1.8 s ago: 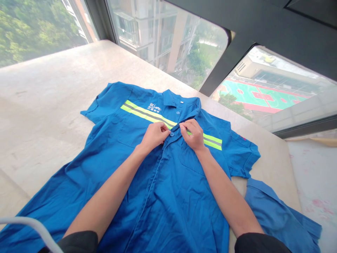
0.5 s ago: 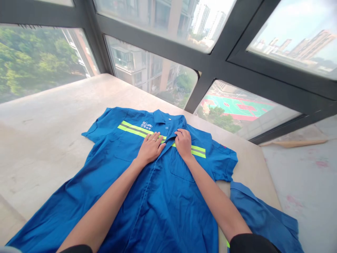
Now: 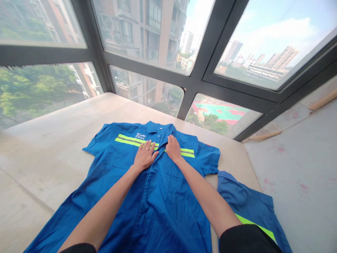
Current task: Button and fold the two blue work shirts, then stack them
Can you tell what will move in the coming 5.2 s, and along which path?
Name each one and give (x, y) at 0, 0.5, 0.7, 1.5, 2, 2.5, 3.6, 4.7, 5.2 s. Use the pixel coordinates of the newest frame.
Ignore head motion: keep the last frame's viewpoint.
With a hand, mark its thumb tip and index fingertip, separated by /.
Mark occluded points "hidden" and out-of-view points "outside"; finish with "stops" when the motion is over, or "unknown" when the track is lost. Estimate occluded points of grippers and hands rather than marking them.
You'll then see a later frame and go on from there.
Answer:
bright blue short-sleeved work shirt with reflective stripe: (148, 186) (138, 206) (135, 212) (141, 203) (140, 197) (140, 191) (142, 194) (142, 199) (142, 200)
left hand: (158, 152)/(155, 143) (147, 169)/(144, 157) (145, 176)/(142, 164) (150, 151)/(150, 150) (152, 149)/(152, 151) (152, 147)/(152, 150) (154, 148)/(155, 150) (152, 151)/(156, 151) (151, 152)/(155, 150)
right hand: (169, 143)/(168, 136) (158, 154)/(157, 148) (156, 160)/(154, 153) (157, 149)/(153, 150) (156, 150)/(154, 152) (155, 151)/(153, 151) (155, 151)/(155, 153) (154, 150)/(153, 151) (154, 152)/(152, 150)

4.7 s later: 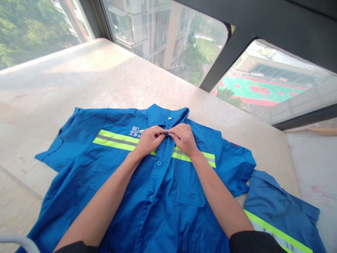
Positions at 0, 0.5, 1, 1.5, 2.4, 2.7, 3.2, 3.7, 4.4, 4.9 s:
left hand: (165, 134)/(171, 133) (164, 134)/(169, 132) (164, 135)/(169, 134) (167, 136)/(169, 134) (165, 134)/(170, 133) (165, 134)/(170, 135) (164, 132)/(168, 133) (164, 132)/(166, 133) (166, 131)/(166, 133) (162, 131)/(164, 123)
right hand: (169, 133)/(167, 133) (168, 135)/(165, 131) (170, 134)/(167, 134) (172, 133)/(167, 133) (173, 133)/(171, 131) (174, 132)/(174, 130) (172, 133)/(172, 136) (168, 134)/(166, 133) (167, 135)/(165, 134) (180, 128)/(178, 119)

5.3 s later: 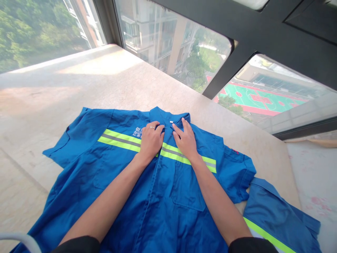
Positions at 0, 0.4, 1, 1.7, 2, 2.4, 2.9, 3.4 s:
bright blue short-sleeved work shirt with reflective stripe: (154, 195) (151, 194) (153, 162) stops
left hand: (163, 132)/(164, 127) (169, 136)/(172, 127) (166, 134)/(161, 119) (167, 110)/(166, 100) (170, 105)/(165, 95) (163, 109)/(156, 100) (124, 143)/(115, 128) (115, 148)/(108, 133)
right hand: (175, 132)/(171, 125) (170, 131)/(175, 120) (171, 127)/(178, 117) unknown

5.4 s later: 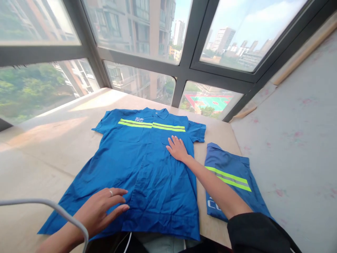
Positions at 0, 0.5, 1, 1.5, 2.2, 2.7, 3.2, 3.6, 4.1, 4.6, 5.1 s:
bright blue short-sleeved work shirt with reflective stripe: (145, 160) (145, 160) (139, 152) (143, 152) (146, 151) (147, 149) (148, 150) stops
left hand: (124, 211)/(126, 207) (175, 149)/(178, 139) (181, 152)/(178, 141) (181, 151)/(178, 141) (183, 149)/(178, 142) (188, 135)/(186, 129) unknown
right hand: (167, 147)/(168, 139) (182, 137)/(178, 135) (196, 127)/(199, 126) (203, 123)/(203, 122) (204, 128)/(206, 126) (201, 127)/(204, 127) (177, 131)/(176, 125) (182, 143)/(180, 137) (186, 154)/(183, 145) (192, 157)/(189, 149) (188, 154)/(186, 148)

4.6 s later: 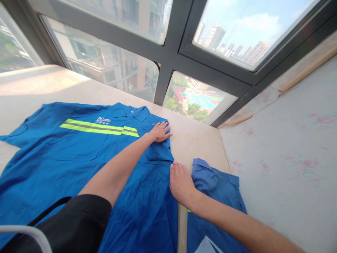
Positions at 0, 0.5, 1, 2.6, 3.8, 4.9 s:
bright blue short-sleeved work shirt with reflective stripe: (108, 170) (108, 170) (108, 170) (111, 184) (115, 174) (116, 172)
left hand: (171, 134)/(169, 127) (162, 143)/(162, 133) (162, 148)/(160, 137) (30, 118)/(31, 118) (89, 118)/(81, 111) (95, 109)/(98, 108)
right hand: (173, 178)/(171, 165) (169, 176)/(167, 166) (172, 177)/(169, 164) (145, 166)/(150, 152) stops

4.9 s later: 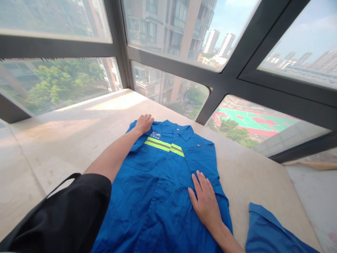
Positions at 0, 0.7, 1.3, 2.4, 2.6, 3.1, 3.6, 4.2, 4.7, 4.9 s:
bright blue short-sleeved work shirt with reflective stripe: (159, 184) (158, 190) (158, 190) (153, 186) (152, 188) (155, 183) stops
left hand: (151, 123)/(152, 121) (137, 142)/(141, 144) (136, 162)/(134, 149) (133, 162)/(135, 165) (134, 162)/(136, 165) (135, 162)/(139, 150) (138, 161)/(136, 152) (135, 159)/(137, 161) (133, 159)/(135, 162) (134, 158)/(137, 159)
right hand: (189, 190)/(191, 175) (189, 190)/(191, 175) (179, 169)/(181, 161) unknown

